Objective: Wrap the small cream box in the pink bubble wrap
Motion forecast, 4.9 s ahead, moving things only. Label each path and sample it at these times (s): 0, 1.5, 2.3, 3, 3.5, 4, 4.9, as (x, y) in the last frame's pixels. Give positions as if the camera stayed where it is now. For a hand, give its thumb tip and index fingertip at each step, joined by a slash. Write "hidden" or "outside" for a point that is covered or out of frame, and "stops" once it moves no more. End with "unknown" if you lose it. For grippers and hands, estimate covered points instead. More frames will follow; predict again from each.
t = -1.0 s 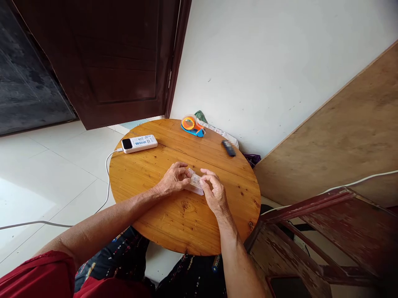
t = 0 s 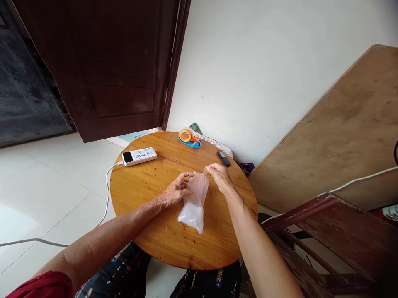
pink bubble wrap sheet: (194, 203) (196, 195) (191, 194) (188, 205) stops
small cream box: hidden (194, 206) (194, 204) (194, 204) (194, 204) (194, 204) (236, 206)
left hand: (192, 195)/(195, 178) (189, 182)/(186, 179) (174, 172)/(172, 168) (186, 207)/(181, 215) (183, 224)/(188, 194) (188, 231)/(189, 191) (190, 232)/(190, 204)
right hand: (206, 166)/(207, 169) (213, 181)/(209, 184) (219, 182)/(218, 180) (207, 217)/(207, 233) (208, 207)/(202, 202) (196, 212)/(196, 195) (206, 210)/(200, 199)

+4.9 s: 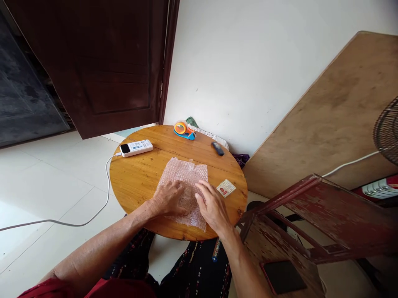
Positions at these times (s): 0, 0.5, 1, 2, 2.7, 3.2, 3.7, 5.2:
pink bubble wrap sheet: (185, 190) (186, 188) (184, 186) (184, 185) (184, 186) (186, 185) (191, 177) (193, 176)
small cream box: (226, 188) (226, 188) (226, 188) (189, 182) (188, 183) (187, 184) hidden hidden
right hand: (200, 192)/(194, 183) (197, 186)/(197, 179) (202, 183)/(199, 178) (191, 191)/(193, 175) (190, 191)/(194, 174) (195, 184)/(193, 176) (200, 189)/(199, 171) (188, 191)/(185, 188)

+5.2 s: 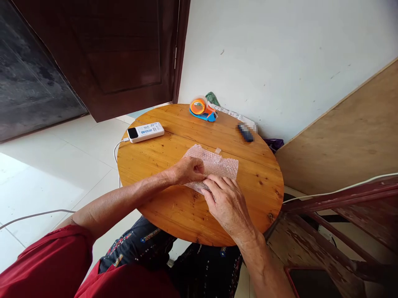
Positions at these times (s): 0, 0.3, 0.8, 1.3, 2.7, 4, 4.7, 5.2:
left hand: (206, 177)/(200, 176) (189, 166)/(186, 162) (183, 172)/(182, 171) (201, 178)/(203, 179) (209, 185)/(207, 179) (206, 189)/(214, 167) (208, 192)/(215, 168) (208, 192)/(217, 177)
right hand: (204, 187)/(201, 184) (203, 188)/(197, 180) (203, 186)/(197, 180) (203, 186)/(202, 176) (214, 178)/(217, 167) (228, 183)/(228, 173) (227, 173)/(222, 169) (230, 174)/(231, 171)

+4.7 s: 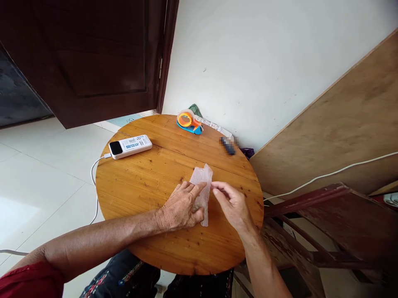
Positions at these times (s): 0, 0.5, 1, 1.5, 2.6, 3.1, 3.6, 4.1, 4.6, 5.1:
pink bubble wrap sheet: (201, 192) (202, 192) (201, 193) (200, 191) (197, 213) (198, 197) stops
left hand: (199, 209)/(206, 183) (200, 210)/(208, 192) (200, 210)/(206, 198) (199, 209)/(202, 203) (192, 217)/(199, 200) (199, 201)/(188, 198) (201, 199)/(199, 175) (200, 188)/(197, 172) stops
right hand: (216, 189)/(211, 184) (218, 188)/(218, 184) (205, 175)/(209, 179) (202, 174)/(203, 175) (200, 220)/(196, 208) (201, 193)/(201, 192) (205, 180)/(202, 178) (203, 189)/(198, 186) (201, 186)/(199, 182) (202, 187)/(198, 185)

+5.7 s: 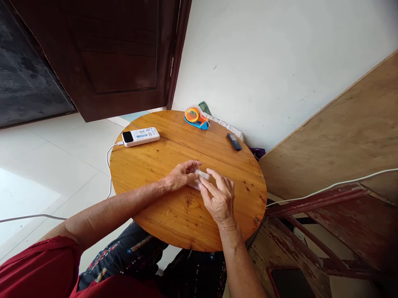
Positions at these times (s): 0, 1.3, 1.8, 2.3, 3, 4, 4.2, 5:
left hand: (203, 177)/(202, 165) (201, 179)/(201, 162) (200, 179)/(199, 163) (191, 166)/(189, 160) (197, 190)/(203, 190) (191, 176)/(195, 177) (191, 176)/(195, 177) (199, 185)/(199, 161)
right hand: (202, 184)/(198, 179) (204, 184)/(204, 173) (207, 183)/(209, 171) (220, 182)/(214, 178) (208, 185)/(202, 182) (208, 183)/(201, 178) (217, 183)/(210, 177) (206, 184)/(204, 183)

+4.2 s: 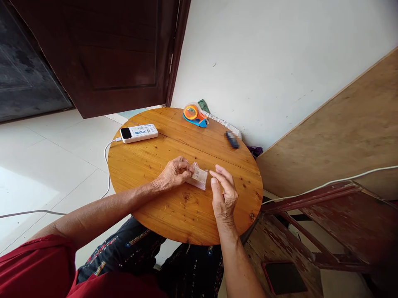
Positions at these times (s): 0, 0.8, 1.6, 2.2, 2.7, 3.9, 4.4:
pink bubble wrap sheet: (198, 176) (196, 174) (199, 181) (195, 191) (202, 182) (195, 177) (199, 171)
left hand: (189, 173)/(193, 173) (197, 181)/(197, 158) (197, 186)/(204, 166) (191, 174)/(197, 162) (190, 161)/(194, 156) (181, 160)/(180, 155) (186, 160)/(185, 148)
right hand: (214, 179)/(208, 174) (204, 181)/(202, 179) (214, 148)/(212, 149) (199, 169)/(202, 169) (222, 165)/(216, 170) (213, 169)/(219, 163) (226, 163)/(231, 156)

